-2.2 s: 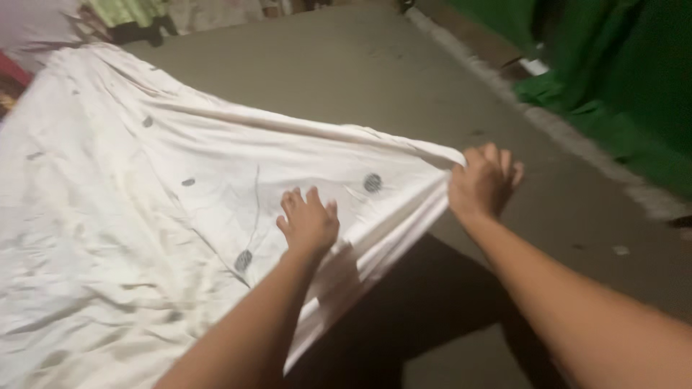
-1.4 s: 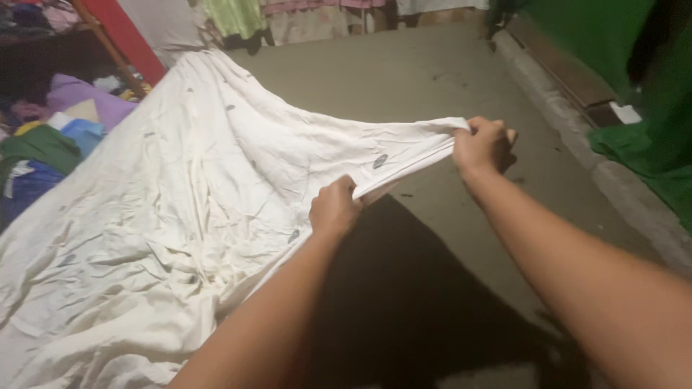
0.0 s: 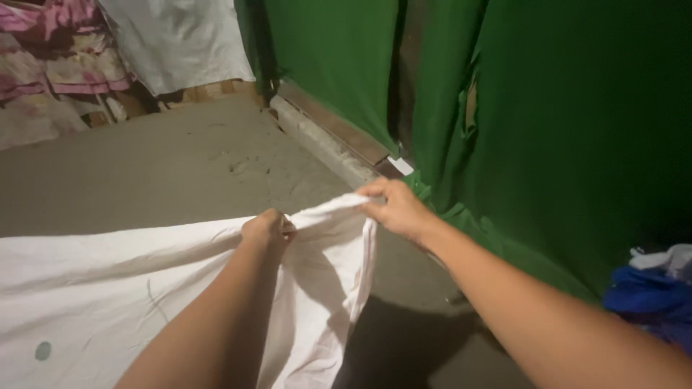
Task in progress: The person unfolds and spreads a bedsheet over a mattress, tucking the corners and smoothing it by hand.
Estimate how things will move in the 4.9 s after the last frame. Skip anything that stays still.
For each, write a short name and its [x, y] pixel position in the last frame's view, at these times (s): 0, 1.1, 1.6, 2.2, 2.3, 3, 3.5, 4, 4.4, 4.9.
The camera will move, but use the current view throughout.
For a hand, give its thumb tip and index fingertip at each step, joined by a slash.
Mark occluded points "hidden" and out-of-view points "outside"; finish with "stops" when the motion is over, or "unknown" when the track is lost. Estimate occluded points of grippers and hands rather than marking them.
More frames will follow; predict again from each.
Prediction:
white patterned bedsheet: [141, 303] [117, 279] [121, 242] [51, 223] [42, 228] [59, 218] [23, 225] [43, 215] outside [34, 217]
left hand: [279, 212]/[275, 223] [247, 205]/[248, 215] [238, 120]/[242, 136] [247, 150]/[252, 156] [248, 166]/[254, 171] [203, 167]/[213, 171] [185, 173]/[190, 179] [161, 167]/[166, 166] [171, 169]/[175, 165] [179, 154]/[178, 154]
right hand: [362, 209]/[356, 200] [300, 106]/[297, 112] [295, 113]/[292, 110] [262, 125]/[259, 149] [248, 130]/[247, 150] [218, 153]/[217, 162] [200, 137]/[206, 143] [198, 145]/[201, 148] [179, 139]/[182, 151] [235, 87]/[240, 84]

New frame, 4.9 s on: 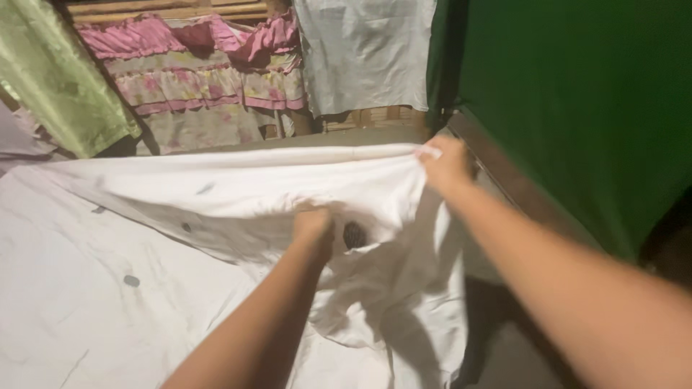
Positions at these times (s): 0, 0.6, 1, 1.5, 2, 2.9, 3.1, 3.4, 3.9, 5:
white patterned bedsheet: [173, 281] [244, 253] [297, 226] [271, 189] [336, 134] [311, 139] [295, 136] [280, 139] [294, 134] [331, 155]
left hand: [327, 221]/[327, 217] [387, 184]/[375, 184] [441, 176]/[410, 162] [399, 148]/[396, 145] [368, 122]/[368, 133] [387, 109]/[379, 115] [392, 98]/[382, 107] [390, 91]/[381, 99] [386, 91]/[378, 98] [400, 127]/[396, 128]
right hand: [418, 156]/[425, 153] [438, 129]/[445, 129] [444, 106]/[450, 107] [439, 96]/[443, 99] [460, 109]/[464, 109] [442, 124]/[445, 122] [432, 119]/[436, 117] [417, 121]/[417, 117] [390, 99]/[393, 94] [407, 98]/[408, 97]

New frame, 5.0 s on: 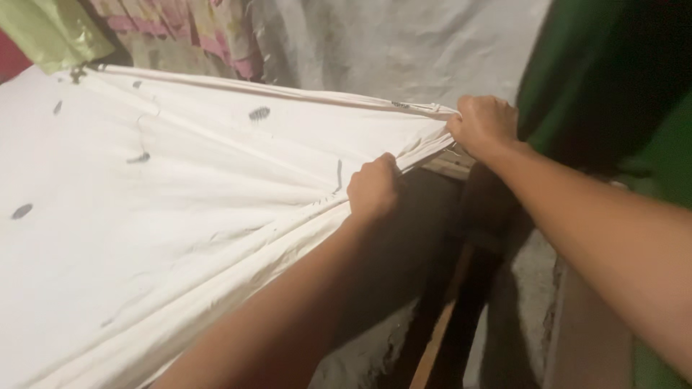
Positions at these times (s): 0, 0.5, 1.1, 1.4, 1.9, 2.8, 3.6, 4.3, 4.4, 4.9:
white patterned bedsheet: [162, 205] [168, 225] [191, 215] [211, 220] [232, 217] [226, 225] [238, 218] [214, 220] [228, 220] [231, 224]
left hand: [393, 182]/[390, 179] [380, 257]/[376, 227] [400, 221]/[398, 222] [433, 271]/[420, 250] [382, 215]/[380, 185] [405, 225]/[397, 209] [382, 206]/[377, 204] [411, 226]/[408, 225] [410, 223]/[404, 218] [382, 220]/[369, 201]
right hand: [457, 119]/[466, 118] [447, 166]/[446, 158] [482, 160]/[480, 158] [451, 205]/[449, 179] [462, 204]/[442, 190] [461, 217]/[456, 182] [462, 209]/[448, 182] [455, 228]/[451, 213] [456, 224]/[453, 214] [428, 199]/[418, 178]

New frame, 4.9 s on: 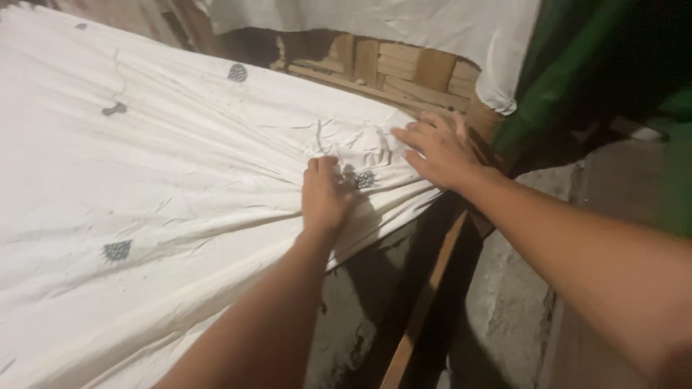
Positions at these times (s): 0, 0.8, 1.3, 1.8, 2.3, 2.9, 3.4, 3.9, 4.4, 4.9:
white patterned bedsheet: [162, 194] [105, 211] [167, 196] [164, 196] [152, 198] [181, 190] [177, 187] [207, 175] [197, 181] [183, 186]
left hand: [354, 183]/[338, 160] [358, 153]/[352, 162] [359, 183]/[356, 185] [385, 208]/[382, 189] [389, 197]/[389, 197] [374, 159]/[360, 152] [383, 149]/[380, 145] [413, 128]/[406, 121] [409, 172]/[399, 148] [408, 200]/[389, 173]
right hand: [411, 156]/[399, 130] [440, 113]/[441, 97] [440, 153]/[446, 134] [443, 179]/[443, 165] [450, 181]/[451, 174] [425, 123]/[427, 112] [438, 117]/[435, 104] [440, 146]/[437, 143] [437, 164]/[443, 162] [437, 173]/[440, 175]

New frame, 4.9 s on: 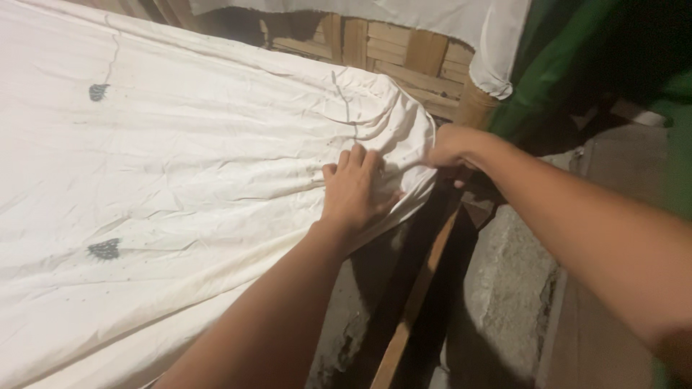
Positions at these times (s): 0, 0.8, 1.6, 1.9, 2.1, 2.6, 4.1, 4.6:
white patterned bedsheet: [162, 184] [110, 199] [145, 193] [137, 194] [149, 201] outside stops
left hand: [401, 196]/[381, 167] [403, 205]/[400, 204] [399, 174]/[389, 130] [408, 189]/[396, 143] [414, 188]/[398, 144] [241, 225]/[203, 195] outside outside
right hand: [431, 166]/[435, 168] [452, 168]/[465, 163] [443, 122]/[445, 121] [449, 148]/[448, 152] [445, 147]/[446, 145] [367, 135]/[394, 89] unknown

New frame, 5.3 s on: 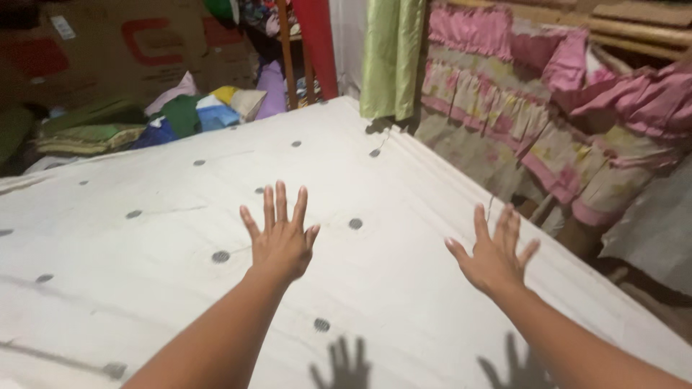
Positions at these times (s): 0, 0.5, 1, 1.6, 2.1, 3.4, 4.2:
left hand: [317, 226]/[303, 189] [299, 229]/[286, 193] [268, 236]/[261, 201] [259, 224]/[258, 187] [264, 225]/[258, 188] [220, 203]/[232, 166] [262, 324]/[294, 280]
right hand: [448, 243]/[482, 206] [463, 225]/[496, 185] [390, 265]/[433, 231] [364, 277]/[414, 250] [362, 262]/[399, 227] [306, 292]/[367, 279] outside

